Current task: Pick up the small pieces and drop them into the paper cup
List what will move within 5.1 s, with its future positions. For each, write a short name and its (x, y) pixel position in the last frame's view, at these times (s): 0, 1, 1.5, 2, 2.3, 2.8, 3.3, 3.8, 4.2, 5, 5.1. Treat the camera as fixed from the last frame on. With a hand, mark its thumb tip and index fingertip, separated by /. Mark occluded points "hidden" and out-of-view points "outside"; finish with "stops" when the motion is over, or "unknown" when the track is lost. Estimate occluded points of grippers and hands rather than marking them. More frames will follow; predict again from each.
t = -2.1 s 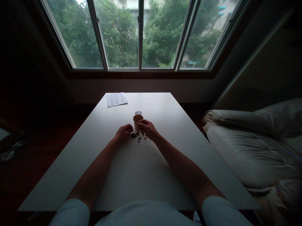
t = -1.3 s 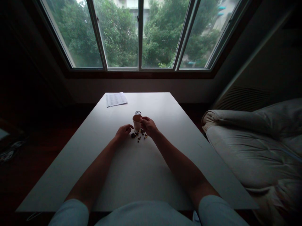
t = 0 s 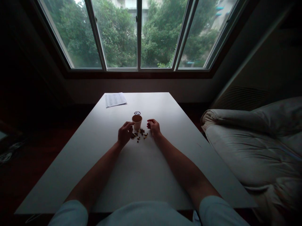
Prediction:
left hand: (133, 127)/(136, 124) (137, 130)/(138, 120) (136, 129)/(138, 121) (129, 128)/(131, 127) (127, 133)/(130, 133) (127, 137)/(129, 136) (129, 135)/(130, 134) (130, 133)/(131, 133) (130, 131)/(130, 131) stops
right hand: (149, 122)/(149, 121) (148, 124)/(146, 123) (147, 125)/(145, 123) (142, 131)/(139, 131) (141, 134)/(138, 132) (141, 133)/(138, 132) (141, 132)/(138, 131) (143, 129)/(142, 129) (147, 124)/(145, 124) stops

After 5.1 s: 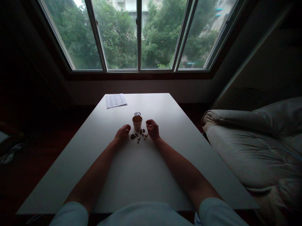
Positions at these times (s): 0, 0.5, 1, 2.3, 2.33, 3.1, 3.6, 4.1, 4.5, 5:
left hand: (128, 131)/(131, 130) (128, 131)/(131, 130) (129, 131)/(132, 131) (130, 131)/(133, 131) (130, 131)/(133, 131) (130, 130)/(134, 131) (130, 128)/(133, 125) (131, 128)/(134, 121) (136, 129)/(137, 120) (136, 130)/(137, 119)
right hand: (149, 125)/(146, 123) (149, 125)/(147, 123) (148, 124)/(147, 123) (145, 125)/(141, 119) (144, 125)/(141, 119) (146, 124)/(143, 121) stops

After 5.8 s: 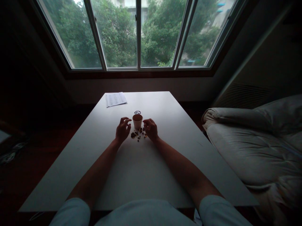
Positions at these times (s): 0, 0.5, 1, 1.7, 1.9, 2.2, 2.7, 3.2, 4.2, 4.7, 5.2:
left hand: (130, 125)/(132, 120) (132, 130)/(134, 130) (135, 134)/(134, 133) (134, 134)/(134, 133) (133, 133)/(134, 133) (134, 133)/(135, 133) (134, 135)/(137, 134) stops
right hand: (146, 124)/(143, 123) (141, 131)/(140, 130) (141, 136)/(142, 136) (141, 134)/(140, 134) (141, 133)/(140, 133) (140, 134)/(140, 133) (142, 130)/(141, 130) (145, 127)/(143, 126) stops

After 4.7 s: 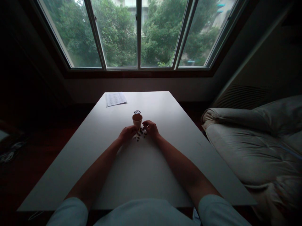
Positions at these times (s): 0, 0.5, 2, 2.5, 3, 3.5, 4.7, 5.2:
right hand: (145, 125)/(143, 124) (145, 125)/(142, 124) (147, 121)/(147, 120) (145, 117)/(143, 116) (142, 117)/(140, 116) (141, 120)/(139, 120) (140, 136)/(139, 136) (143, 131)/(142, 129)

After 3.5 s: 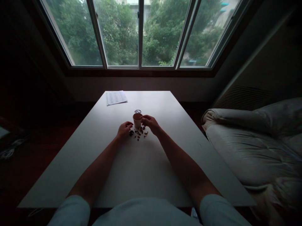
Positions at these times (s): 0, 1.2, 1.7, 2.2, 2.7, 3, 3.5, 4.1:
left hand: (133, 126)/(134, 125) (133, 126)/(134, 126) (137, 137)/(140, 138) (136, 138)/(139, 139) (139, 132)/(139, 132) (137, 129)/(137, 128) unknown
right hand: (142, 119)/(140, 119) (141, 135)/(139, 135) (144, 130)/(143, 129) (145, 128)/(143, 126) (146, 121)/(144, 120) (147, 120)/(145, 118) stops

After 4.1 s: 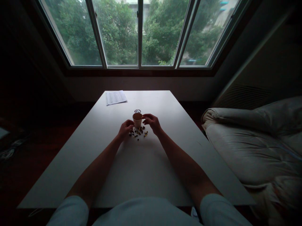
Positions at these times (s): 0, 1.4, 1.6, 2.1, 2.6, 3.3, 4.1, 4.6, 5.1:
left hand: (133, 127)/(134, 125) (129, 121)/(132, 118) (130, 121)/(133, 117) (131, 120)/(135, 115) (136, 123)/(137, 117) (134, 125)/(136, 125) (134, 128)/(136, 126) (133, 130)/(137, 128) (133, 132)/(132, 132)
right hand: (146, 118)/(143, 116) (149, 117)/(148, 115) (150, 117)/(148, 115) (146, 120)/(146, 120) (146, 120)/(146, 121) (146, 122)/(144, 122) (145, 124)/(142, 123) (143, 127)/(140, 126) (142, 129)/(141, 128)

